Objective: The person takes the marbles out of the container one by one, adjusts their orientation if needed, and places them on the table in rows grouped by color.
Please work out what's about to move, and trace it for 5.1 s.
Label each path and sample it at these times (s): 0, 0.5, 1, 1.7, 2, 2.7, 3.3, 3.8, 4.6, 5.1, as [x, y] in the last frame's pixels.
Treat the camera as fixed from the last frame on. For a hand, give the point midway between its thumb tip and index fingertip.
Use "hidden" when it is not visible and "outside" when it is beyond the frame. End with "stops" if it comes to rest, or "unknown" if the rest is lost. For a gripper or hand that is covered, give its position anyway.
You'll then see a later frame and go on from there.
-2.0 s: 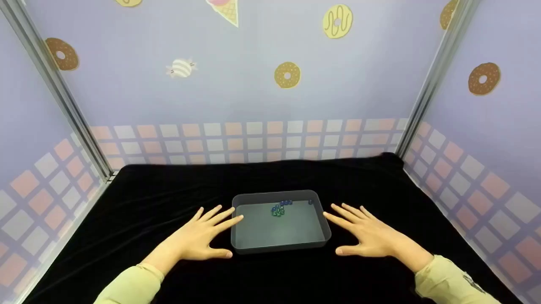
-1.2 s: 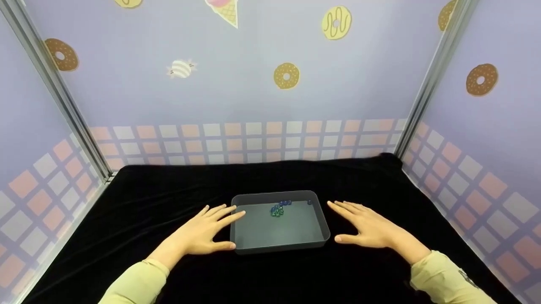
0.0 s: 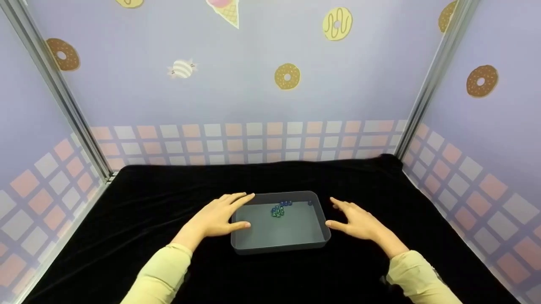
left hand: [249, 206] [256, 202] [263, 202] unknown
right hand: [325, 206] [323, 209] [322, 211] [323, 216] stops

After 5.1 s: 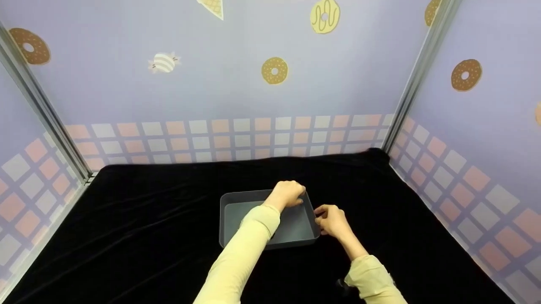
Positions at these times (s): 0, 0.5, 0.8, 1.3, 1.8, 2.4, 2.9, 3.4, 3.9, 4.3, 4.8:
left hand: [298, 195] [298, 196] [298, 196] [298, 201] [295, 198] [286, 193] [279, 189] [270, 186] [257, 185] [245, 184] [230, 185]

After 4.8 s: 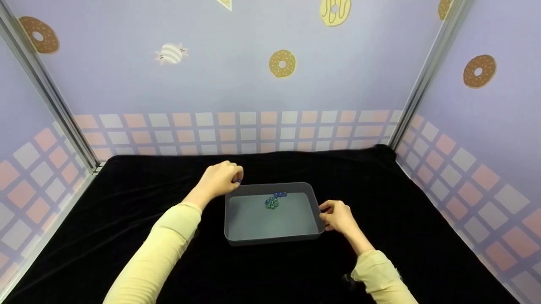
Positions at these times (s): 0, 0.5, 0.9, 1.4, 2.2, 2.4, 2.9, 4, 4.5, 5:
blue glass marble: [238, 178] [219, 181] [209, 192] [208, 196] [206, 204] stops
left hand: [236, 178] [218, 181] [206, 191] [203, 200] [204, 203] [205, 203] [204, 201] [210, 184] [222, 174] [238, 172]

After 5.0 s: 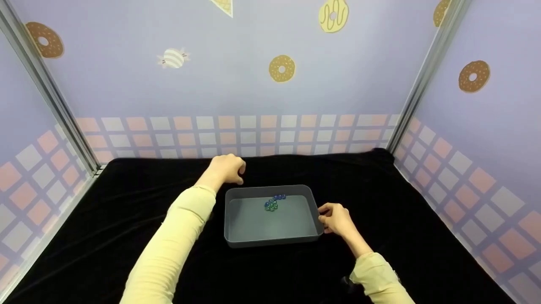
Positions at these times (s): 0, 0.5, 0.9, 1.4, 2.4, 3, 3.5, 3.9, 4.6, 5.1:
left hand: [238, 175] [250, 178] [260, 185] [267, 188] [264, 200] [265, 200] [263, 202] [261, 199] [256, 188] [251, 186]

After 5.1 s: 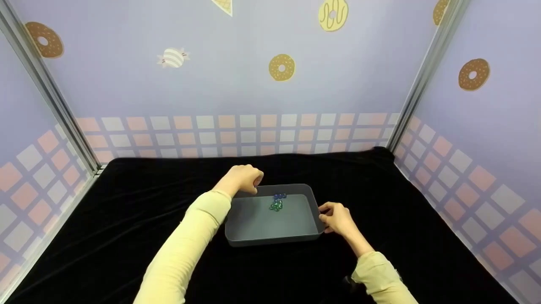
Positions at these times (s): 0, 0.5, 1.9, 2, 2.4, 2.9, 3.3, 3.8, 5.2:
left hand: [251, 185] [241, 186] [210, 196] [208, 198] [204, 206] [201, 210] [201, 211] [202, 211] [222, 186]

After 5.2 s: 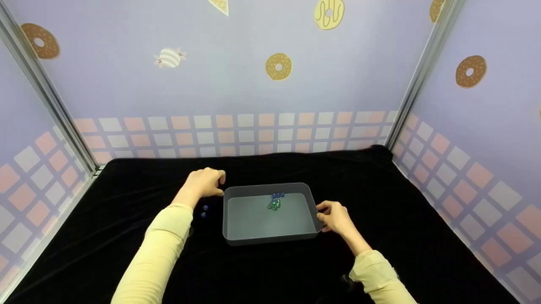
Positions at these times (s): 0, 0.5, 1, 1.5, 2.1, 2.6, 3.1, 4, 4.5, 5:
left hand: [219, 185] [235, 178] [247, 174] [262, 180] [272, 192] [273, 195] [272, 197] [263, 197] [260, 198] [256, 196]

